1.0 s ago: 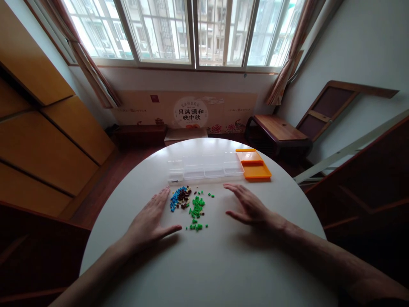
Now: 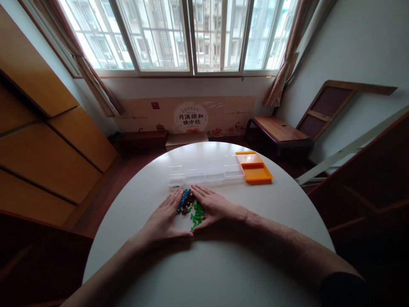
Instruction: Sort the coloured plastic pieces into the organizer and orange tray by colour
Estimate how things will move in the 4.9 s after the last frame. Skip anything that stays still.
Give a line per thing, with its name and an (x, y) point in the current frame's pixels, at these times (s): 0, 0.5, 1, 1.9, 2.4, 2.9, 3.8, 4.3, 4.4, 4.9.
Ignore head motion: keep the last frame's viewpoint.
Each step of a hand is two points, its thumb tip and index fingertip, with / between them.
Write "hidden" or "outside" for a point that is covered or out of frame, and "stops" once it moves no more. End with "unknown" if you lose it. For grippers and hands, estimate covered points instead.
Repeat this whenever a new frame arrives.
pile of small coloured plastic pieces: (192, 209) (195, 213) (216, 212) (187, 219) (150, 226) (160, 223) stops
left hand: (191, 235)/(186, 189) (201, 230)/(196, 189) (221, 228)/(218, 189) (163, 224)/(166, 197) (132, 217)/(136, 202) (142, 217)/(144, 200) (221, 226)/(215, 197) unknown
right hand: (194, 235)/(189, 188) (193, 226)/(191, 192) (216, 221)/(210, 193) (174, 230)/(178, 201) (137, 237)/(142, 211) (173, 233)/(172, 204) (226, 222)/(229, 193) (226, 222)/(228, 193) unknown

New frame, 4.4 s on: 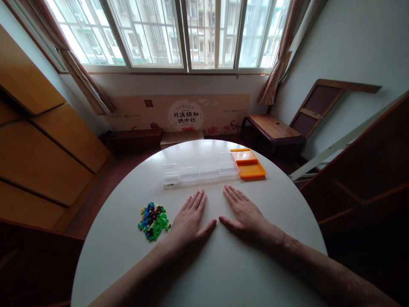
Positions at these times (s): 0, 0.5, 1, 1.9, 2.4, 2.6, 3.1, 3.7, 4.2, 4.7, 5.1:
pile of small coloured plastic pieces: (154, 222) (154, 222) (154, 220) (206, 208) stops
left hand: (214, 222)/(208, 193) (212, 224)/(208, 195) (156, 237)/(149, 199) (216, 216)/(215, 192) (205, 210)/(207, 186) (197, 211)/(199, 191) (200, 210)/(200, 198) (200, 205)/(199, 197) (199, 210)/(200, 197) (194, 218)/(192, 206) (199, 212)/(193, 206)

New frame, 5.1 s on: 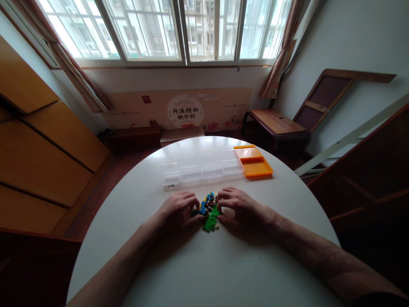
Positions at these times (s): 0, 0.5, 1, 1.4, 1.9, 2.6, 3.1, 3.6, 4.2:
small green plastic piece: (218, 212) (221, 196) (251, 167) (247, 172) stops
small green plastic piece: hidden hidden hidden hidden hidden (220, 209) (239, 170) (251, 169) (251, 169)
left hand: (203, 218)/(196, 211) (200, 216)/(197, 210) (197, 216)/(196, 213) (194, 218)/(196, 212) (199, 213)/(197, 210) (205, 225)/(200, 214) (210, 225)/(207, 220) (208, 219)/(206, 220) (208, 222)/(205, 220)
right hand: (219, 218)/(219, 215) (225, 197)/(225, 199) (253, 167)/(256, 171) (252, 166)/(254, 171) (223, 208)/(223, 207) (223, 211)/(222, 212) (242, 170)/(242, 174) (253, 165)/(252, 167) (224, 211)/(223, 209)

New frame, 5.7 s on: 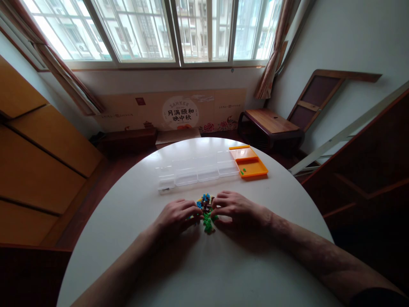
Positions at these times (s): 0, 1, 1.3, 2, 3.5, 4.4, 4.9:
small green plastic piece: (213, 217) (225, 182) (242, 167) (245, 170) hidden hidden hidden
small green plastic piece: hidden hidden hidden (201, 205) (236, 173) (240, 172) (242, 172)
small green plastic piece: hidden hidden hidden hidden hidden (206, 216) (206, 204)
left hand: (201, 218)/(201, 216) (197, 210)/(199, 210) (197, 210)/(199, 210) (199, 207)/(199, 207) (202, 221)/(206, 219) (203, 218)/(204, 218) (205, 207)/(205, 205)
right hand: (215, 221)/(211, 220) (227, 184)/(226, 182) (245, 168)/(245, 167) (222, 193)/(223, 194) (237, 173)/(237, 174) (239, 173)/(239, 176) (213, 209)/(212, 206)

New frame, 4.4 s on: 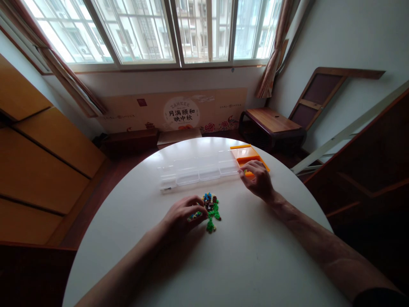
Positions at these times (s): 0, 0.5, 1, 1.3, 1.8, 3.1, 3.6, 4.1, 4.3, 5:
small green plastic piece: (208, 214) (208, 202) (211, 205) (229, 181) (244, 168) hidden hidden hidden hidden hidden
small green plastic piece: hidden hidden hidden hidden (210, 224) (211, 206) (235, 171) (244, 169) hidden hidden
left hand: (206, 215)/(207, 216) (207, 205)/(207, 203) (210, 207)/(210, 205) (210, 219)/(209, 217) (213, 233)/(212, 226) (209, 209)/(210, 210) (209, 219)/(207, 219) (208, 229)/(206, 223) (209, 231)/(205, 224) (206, 210)/(205, 211)
right hand: (241, 171)/(241, 174) (215, 206)/(214, 203) (214, 206)/(212, 205) (231, 181)/(230, 182) (245, 168)/(245, 166) (215, 211)/(212, 208) (238, 172)/(238, 173) (245, 168)/(247, 167) (244, 168)/(244, 169) (221, 200)/(218, 199)

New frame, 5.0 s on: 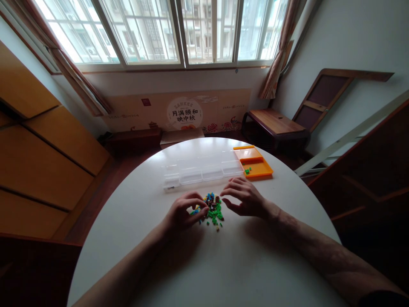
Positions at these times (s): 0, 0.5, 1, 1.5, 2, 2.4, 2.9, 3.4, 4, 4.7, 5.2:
small green plastic piece: (209, 208) (215, 207) (236, 180) (248, 170) hidden hidden hidden hidden hidden hidden hidden
small green plastic piece: hidden hidden hidden hidden (210, 203) (215, 204) (223, 193) (249, 168) hidden hidden hidden
left hand: (209, 210)/(208, 210) (214, 209)/(215, 210) (209, 217)/(209, 216) (207, 222)/(208, 223) (207, 206)/(209, 206) (211, 206)/(213, 206) (210, 206)/(211, 206) (208, 216)/(210, 214) (211, 215)/(212, 216) (211, 209)/(212, 207) (211, 208)/(212, 204)
right hand: (224, 200)/(222, 199) (219, 213)/(216, 209) (238, 182)/(238, 182) (249, 169)/(248, 169) (228, 194)/(226, 196) (219, 208)/(220, 206) (227, 193)/(226, 196) (251, 167)/(251, 167) (244, 172)/(243, 174) (218, 211)/(217, 208) (222, 203)/(221, 203)

